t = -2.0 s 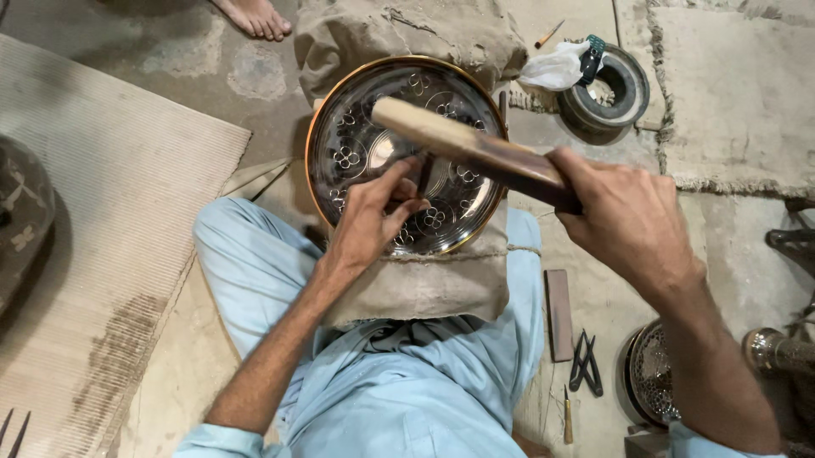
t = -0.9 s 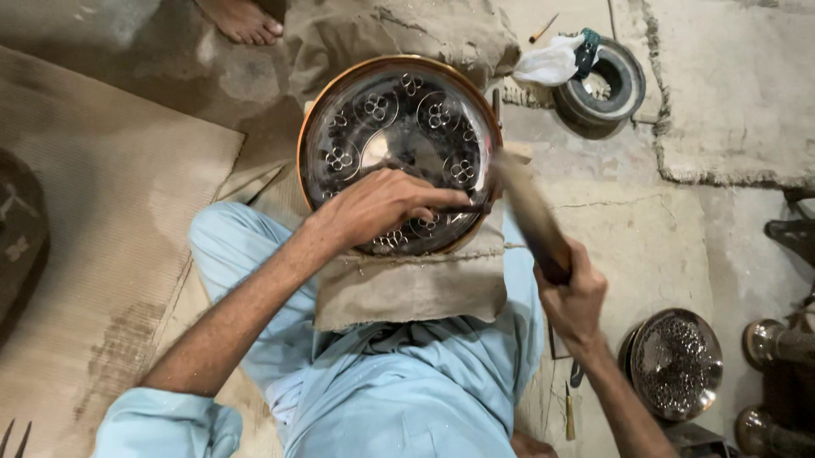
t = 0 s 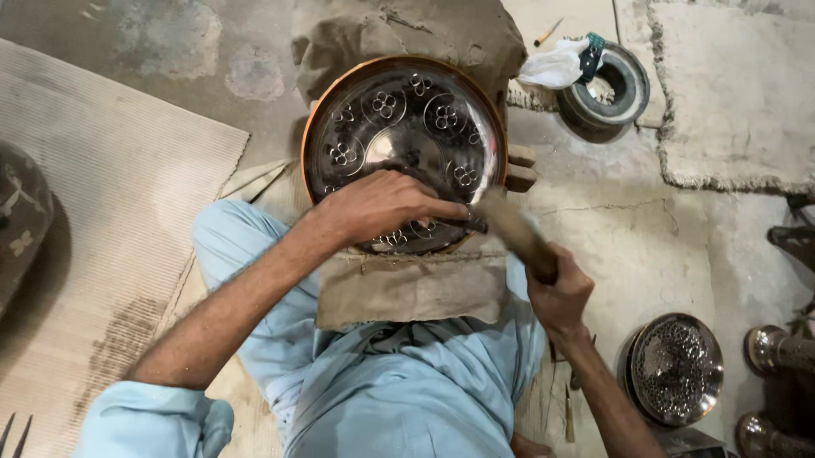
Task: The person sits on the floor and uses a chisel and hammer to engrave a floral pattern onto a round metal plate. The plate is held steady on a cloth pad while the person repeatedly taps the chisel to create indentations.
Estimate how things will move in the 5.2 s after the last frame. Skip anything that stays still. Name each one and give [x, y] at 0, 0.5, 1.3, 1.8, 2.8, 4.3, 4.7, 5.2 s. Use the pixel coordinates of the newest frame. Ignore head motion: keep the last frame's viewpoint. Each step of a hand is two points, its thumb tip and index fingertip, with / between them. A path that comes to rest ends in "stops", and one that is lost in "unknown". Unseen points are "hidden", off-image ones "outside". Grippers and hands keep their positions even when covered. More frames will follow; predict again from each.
wooden mallet stick: [520, 237] [537, 211] [523, 127] [463, 148] [528, 148] [523, 205] [589, 218] [543, 263]
small metal chisel: [463, 223] [451, 206] [421, 175] [398, 179] [436, 183] [449, 198] [452, 205] [463, 226]
left hand: [424, 209]/[471, 208] [419, 214]/[456, 188] [406, 200]/[415, 158] [400, 201]/[396, 164] [419, 207]/[439, 165] [408, 216]/[456, 180] [420, 214]/[457, 188] [420, 218]/[467, 213]
right hand: [528, 260]/[545, 248] [536, 253]/[553, 240] [533, 201]/[569, 146] [531, 172]/[502, 132] [560, 207]/[571, 177] [564, 240]/[561, 222] [550, 249]/[557, 232] [538, 270]/[545, 258]

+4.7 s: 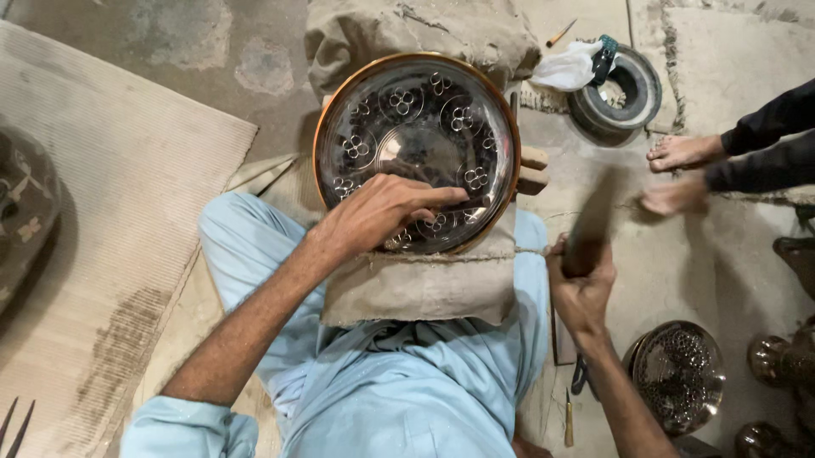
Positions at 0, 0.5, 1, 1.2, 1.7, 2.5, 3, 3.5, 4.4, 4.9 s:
wooden mallet stick: [593, 223] [546, 266] [553, 199] [548, 176] [477, 113] [503, 129] [462, 100] [502, 110] [600, 177] [568, 182]
small metal chisel: [458, 205] [469, 227] [399, 159] [390, 168] [385, 165] [379, 173] [385, 170] [400, 163] [442, 185] [422, 167]
left hand: [426, 213]/[464, 188] [426, 217]/[473, 214] [405, 192]/[387, 141] [405, 193]/[382, 152] [397, 189]/[376, 149] [400, 188]/[368, 156] [402, 188]/[375, 152] [410, 193]/[389, 152] [403, 201]/[448, 164] [415, 194]/[418, 143]
right hand: [553, 252]/[561, 236] [541, 273]/[547, 261] [556, 257]/[570, 229] [555, 233]/[574, 189] [556, 164]/[529, 94] [555, 133]/[496, 93] [548, 150]/[508, 74] [573, 166]/[561, 132] [579, 213]/[620, 170] [563, 230]/[582, 181]

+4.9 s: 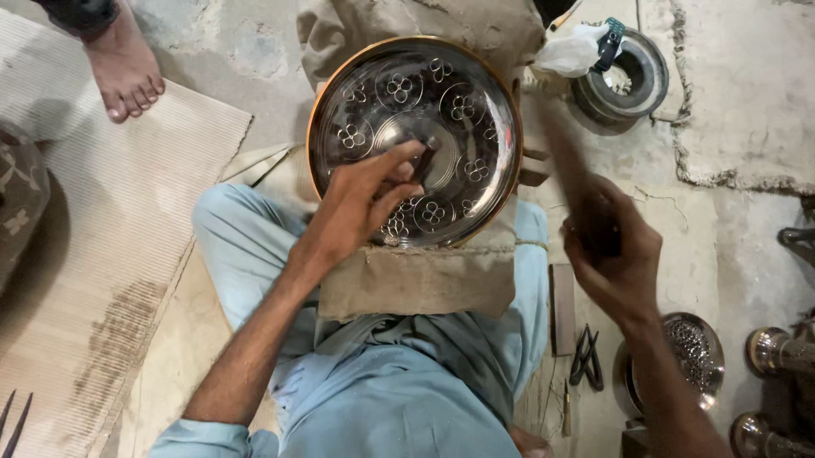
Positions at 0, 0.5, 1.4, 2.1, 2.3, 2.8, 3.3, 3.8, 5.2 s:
wooden mallet stick: [576, 178] [590, 166] [536, 187] [507, 117] [512, 99] [526, 139] [534, 171] [533, 185] [550, 200]
small metal chisel: [424, 162] [438, 175] [430, 183] [403, 168] [397, 168] [426, 169] [432, 174] [446, 186] [443, 195]
left hand: [417, 189]/[420, 137] [424, 203]/[440, 154] [423, 205]/[435, 160] [414, 200]/[402, 159] [410, 199]/[392, 153] [421, 200]/[422, 155] [421, 204]/[431, 157] [416, 210]/[449, 167] [407, 211]/[447, 178]
right hand: [569, 228]/[590, 178] [554, 249]/[563, 221] [574, 213]/[569, 171] [572, 175]/[556, 134] [574, 177]/[569, 97] [587, 191]/[574, 125] [579, 192]/[564, 147] [580, 213]/[579, 180] [559, 234]/[574, 210]

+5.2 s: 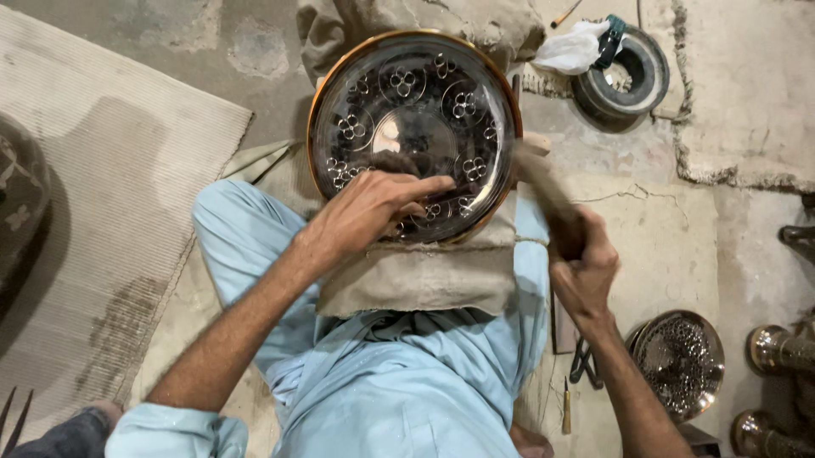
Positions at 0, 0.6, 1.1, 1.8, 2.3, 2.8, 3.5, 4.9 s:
wooden mallet stick: [550, 201] [595, 100] [508, 132] [528, 151] [535, 144] [528, 154] [531, 186] [647, 265]
small metal chisel: [443, 196] [412, 173] [390, 174] [390, 179] [428, 173] [432, 175] [437, 186] [419, 170]
left hand: [407, 213]/[446, 180] [405, 204]/[409, 160] [398, 201]/[387, 162] [400, 203]/[389, 168] [416, 203]/[424, 157] [419, 203]/[431, 161] [419, 211]/[438, 168] [410, 196]/[426, 156]
right hand: [559, 235]/[574, 211] [562, 190]/[598, 127] [559, 153]/[537, 107] [571, 157]/[526, 122] [588, 204]/[584, 146] [570, 206]/[575, 156] [567, 222]/[567, 188] [518, 272]/[538, 260]

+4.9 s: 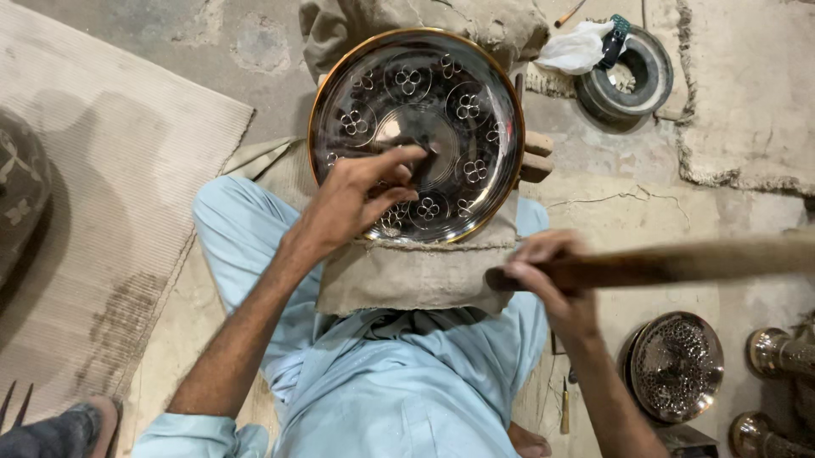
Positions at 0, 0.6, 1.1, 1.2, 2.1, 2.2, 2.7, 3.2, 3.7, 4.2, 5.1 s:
wooden mallet stick: [649, 265] [522, 213] [534, 196] [583, 182] [545, 107] [527, 162] [518, 148] [521, 187] [529, 236] [586, 199] [666, 217]
small metal chisel: [422, 167] [448, 197] [439, 186] [433, 179] [409, 165] [399, 170] [424, 170] [438, 182] [449, 207] [439, 181] [425, 176]
left hand: [412, 193]/[428, 152] [421, 206]/[458, 183] [407, 200]/[446, 167] [412, 201]/[437, 159] [406, 195]/[405, 154] [402, 191]/[400, 153] [413, 200]/[419, 152] [417, 203]/[443, 166] [423, 203]/[462, 195] [415, 204]/[446, 167] [412, 210]/[420, 161]
right hand: [519, 270]/[540, 258] [556, 250]/[558, 213] [559, 227]/[561, 191] [568, 221]/[605, 176] [572, 184]/[589, 107] [569, 179]/[539, 142] [571, 198]/[562, 137] [570, 230]/[569, 192] [556, 263]/[561, 241] [570, 233]/[592, 206] [559, 257]/[582, 234]

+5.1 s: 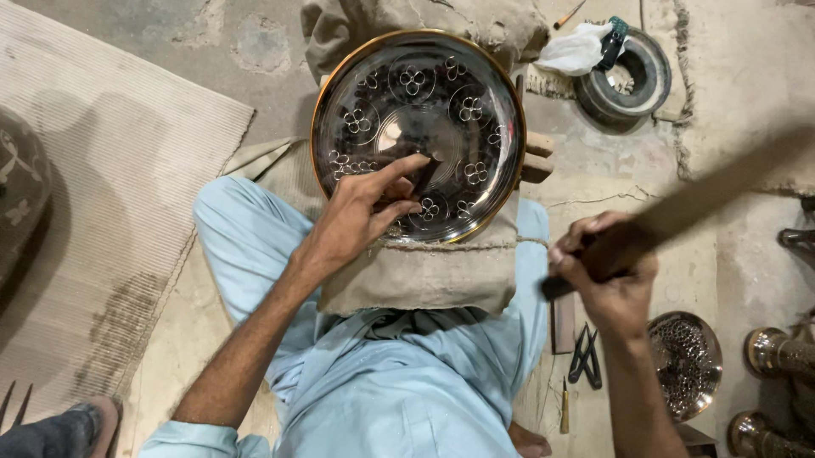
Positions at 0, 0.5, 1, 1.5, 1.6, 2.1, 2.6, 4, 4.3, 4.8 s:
wooden mallet stick: [669, 216] [591, 144] [553, 132] [508, 114] [536, 139] [540, 155] [523, 144] [538, 119] [529, 178] [524, 203]
small metal chisel: [427, 174] [435, 182] [415, 175] [390, 169] [391, 171] [411, 167] [414, 170] [424, 173] [429, 180] [448, 196]
left hand: [413, 209]/[422, 159] [413, 210]/[433, 169] [405, 205]/[410, 165] [401, 202]/[382, 160] [402, 203]/[385, 163] [416, 200]/[405, 155] [415, 200]/[409, 159] [415, 207]/[416, 165] [415, 205]/[424, 163] [417, 220]/[451, 181]
right hand: [561, 256]/[584, 233] [566, 225]/[604, 177] [568, 197]/[578, 132] [559, 161]/[522, 104] [565, 152]/[514, 110] [575, 189]/[551, 133] [575, 170]/[554, 124] [563, 190]/[557, 124] [570, 203]/[551, 167] [568, 233]/[562, 202]

